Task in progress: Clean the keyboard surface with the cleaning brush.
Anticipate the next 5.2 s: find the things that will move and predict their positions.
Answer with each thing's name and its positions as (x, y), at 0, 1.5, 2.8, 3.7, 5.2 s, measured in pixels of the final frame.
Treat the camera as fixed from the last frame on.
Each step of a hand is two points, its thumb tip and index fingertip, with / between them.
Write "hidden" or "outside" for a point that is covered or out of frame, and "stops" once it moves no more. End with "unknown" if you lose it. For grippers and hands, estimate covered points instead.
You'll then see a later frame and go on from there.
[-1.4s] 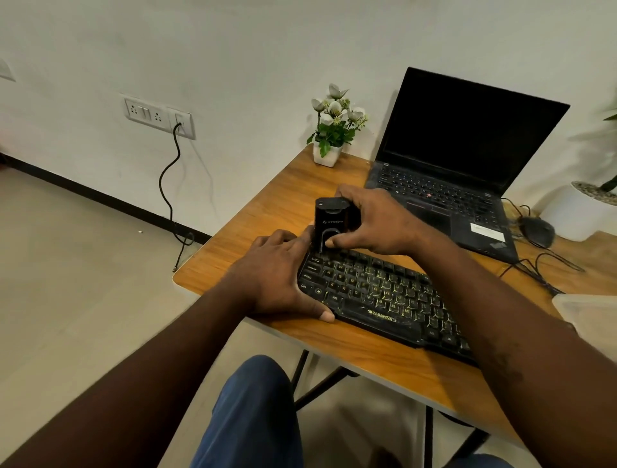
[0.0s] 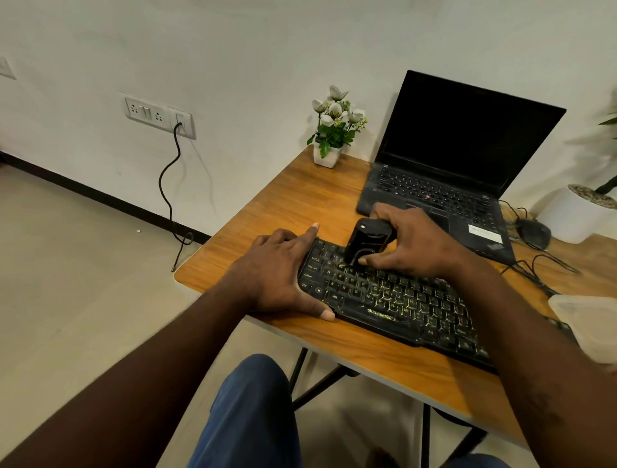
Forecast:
black cleaning brush: (368, 241) (361, 235) (352, 234) (379, 233) (387, 237)
left hand: (330, 311)/(316, 219) (352, 318)/(338, 230) (350, 324)/(334, 223) (374, 320)/(353, 250) (374, 323)/(355, 251)
right hand: (364, 260)/(373, 236) (365, 253)/(368, 230) (352, 254)/(354, 227) (378, 252)/(386, 230) (385, 257)/(391, 230)

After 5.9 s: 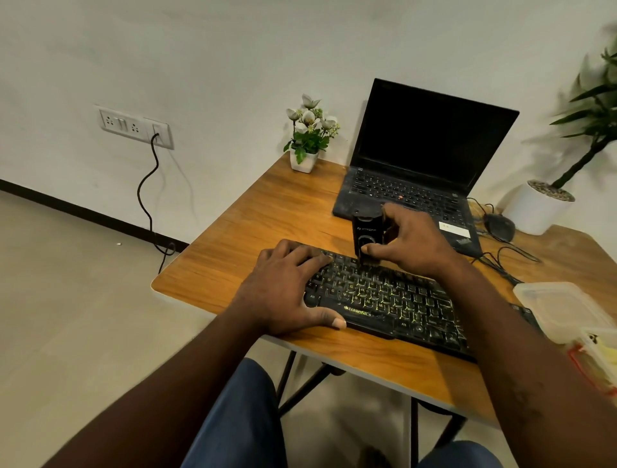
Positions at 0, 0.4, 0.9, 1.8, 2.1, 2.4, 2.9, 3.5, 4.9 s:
black cleaning brush: (368, 235) (370, 237) (367, 246) (380, 239) (383, 237) (388, 244) (377, 247) (389, 242) (365, 236)
left hand: (345, 318)/(329, 251) (345, 318)/(329, 251) (345, 318)/(330, 252) (345, 318)/(331, 251) (345, 318)/(330, 250) (346, 317)/(329, 251) (346, 318)/(329, 250) (345, 319)/(330, 250) (347, 301)/(322, 222)
right hand: (366, 249)/(373, 224) (367, 253)/(373, 227) (368, 262)/(367, 233) (376, 256)/(380, 228) (378, 251)/(386, 224) (383, 260)/(391, 231) (376, 267)/(381, 237) (385, 257)/(395, 231) (358, 251)/(367, 223)

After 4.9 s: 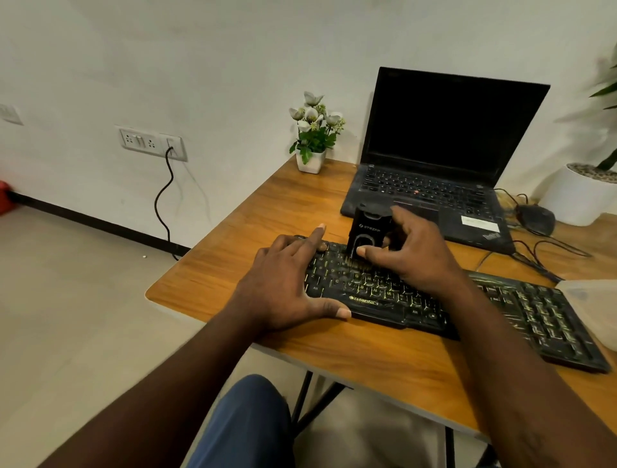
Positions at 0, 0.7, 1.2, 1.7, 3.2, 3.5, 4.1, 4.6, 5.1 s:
black cleaning brush: (369, 233) (376, 227) (332, 220) (336, 225) (336, 246) (334, 251) (357, 220) (346, 222) (348, 218)
left hand: (350, 307)/(323, 221) (339, 230)/(334, 231) (320, 231)/(321, 237) (321, 231)/(321, 238) (327, 228)/(322, 238) (331, 229)/(324, 239) (333, 229)/(322, 234) (328, 227)/(316, 234) (328, 222)/(314, 231)
right hand: (362, 250)/(371, 218) (369, 242)/(380, 222) (328, 238)/(332, 207) (336, 244)/(337, 224) (337, 260)/(337, 241) (337, 263)/(335, 244) (353, 231)/(360, 219) (344, 239)/(349, 218) (345, 235)/(354, 212)

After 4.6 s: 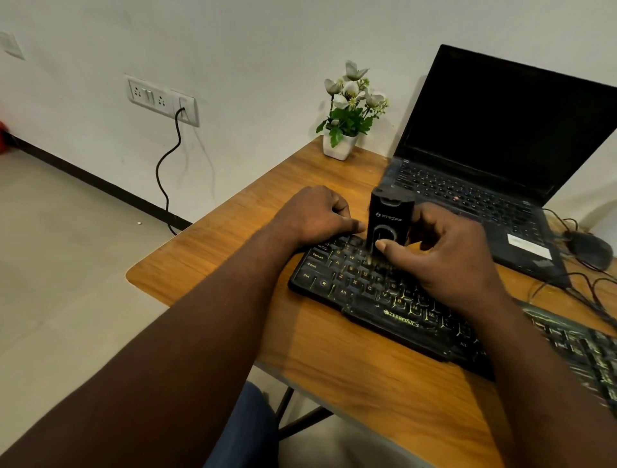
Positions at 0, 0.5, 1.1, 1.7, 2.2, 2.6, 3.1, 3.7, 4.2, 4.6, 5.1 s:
black cleaning brush: (389, 223) (391, 218) (382, 199) (370, 205) (380, 213) (375, 210) (390, 209) (376, 209) (364, 226) (364, 233) (384, 222)
left hand: (359, 224)/(342, 231) (360, 219)/(340, 227) (350, 217)/(346, 205) (349, 216)/(348, 207) (349, 217)/(347, 208) (346, 216)/(346, 210) (350, 219)/(347, 208) (344, 213)/(346, 208) (340, 212)/(346, 210) (342, 212)/(343, 211) (345, 218)/(346, 214)
right hand: (384, 244)/(393, 218) (385, 239)/(399, 211) (371, 218)/(388, 196) (361, 222)/(376, 201) (372, 232)/(382, 204) (367, 230)/(379, 201) (377, 221)/(399, 194) (364, 228)/(380, 204) (361, 245)/(369, 212) (361, 256)/(366, 222) (374, 245)/(384, 208)

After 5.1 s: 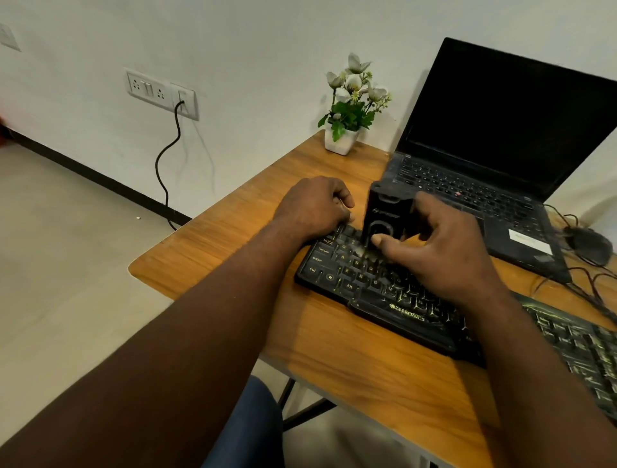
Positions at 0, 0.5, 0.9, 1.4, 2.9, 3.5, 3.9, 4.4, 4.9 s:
black cleaning brush: (388, 216) (423, 222) (454, 231) (424, 258) (457, 262) (411, 248) (474, 239) (459, 214) (476, 233)
left hand: (347, 213)/(348, 209) (353, 216)/(351, 206) (353, 216)/(351, 206) (378, 231)/(374, 233) (367, 216)/(365, 224) (366, 220)/(366, 225) (380, 212)/(376, 219) (386, 226)/(378, 233) (397, 231)/(385, 236)
right hand: (377, 239)/(387, 202) (408, 239)/(424, 206) (440, 252)/(458, 209) (412, 279)/(425, 255) (445, 290)/(451, 261) (392, 265)/(405, 240) (459, 259)/(479, 216) (446, 232)/(458, 188) (468, 241)/(478, 210)

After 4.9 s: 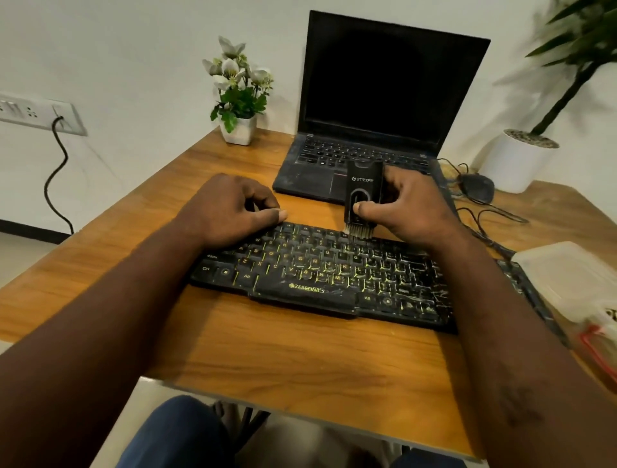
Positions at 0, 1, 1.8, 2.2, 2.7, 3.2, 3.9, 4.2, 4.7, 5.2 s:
black cleaning brush: (362, 197) (367, 198) (353, 209) (373, 215) (384, 220) (384, 219) (343, 214) (343, 220) (384, 221) (373, 211)
left hand: (287, 211)/(279, 218) (333, 226)/(319, 234) (330, 224)/(315, 232) (332, 226)/(318, 232) (334, 225)/(317, 233) (332, 224)/(316, 230) (320, 222)/(315, 230) (323, 224)/(312, 231) (336, 224)/(316, 231) (337, 223)/(317, 232)
right hand: (355, 206)/(361, 175) (361, 211)/(363, 172) (350, 229)/(345, 185) (360, 239)/(360, 206) (375, 246)/(373, 216) (376, 247)/(373, 217) (327, 241)/(337, 214) (331, 242)/(339, 218) (375, 249)/(377, 208) (365, 236)/(369, 201)

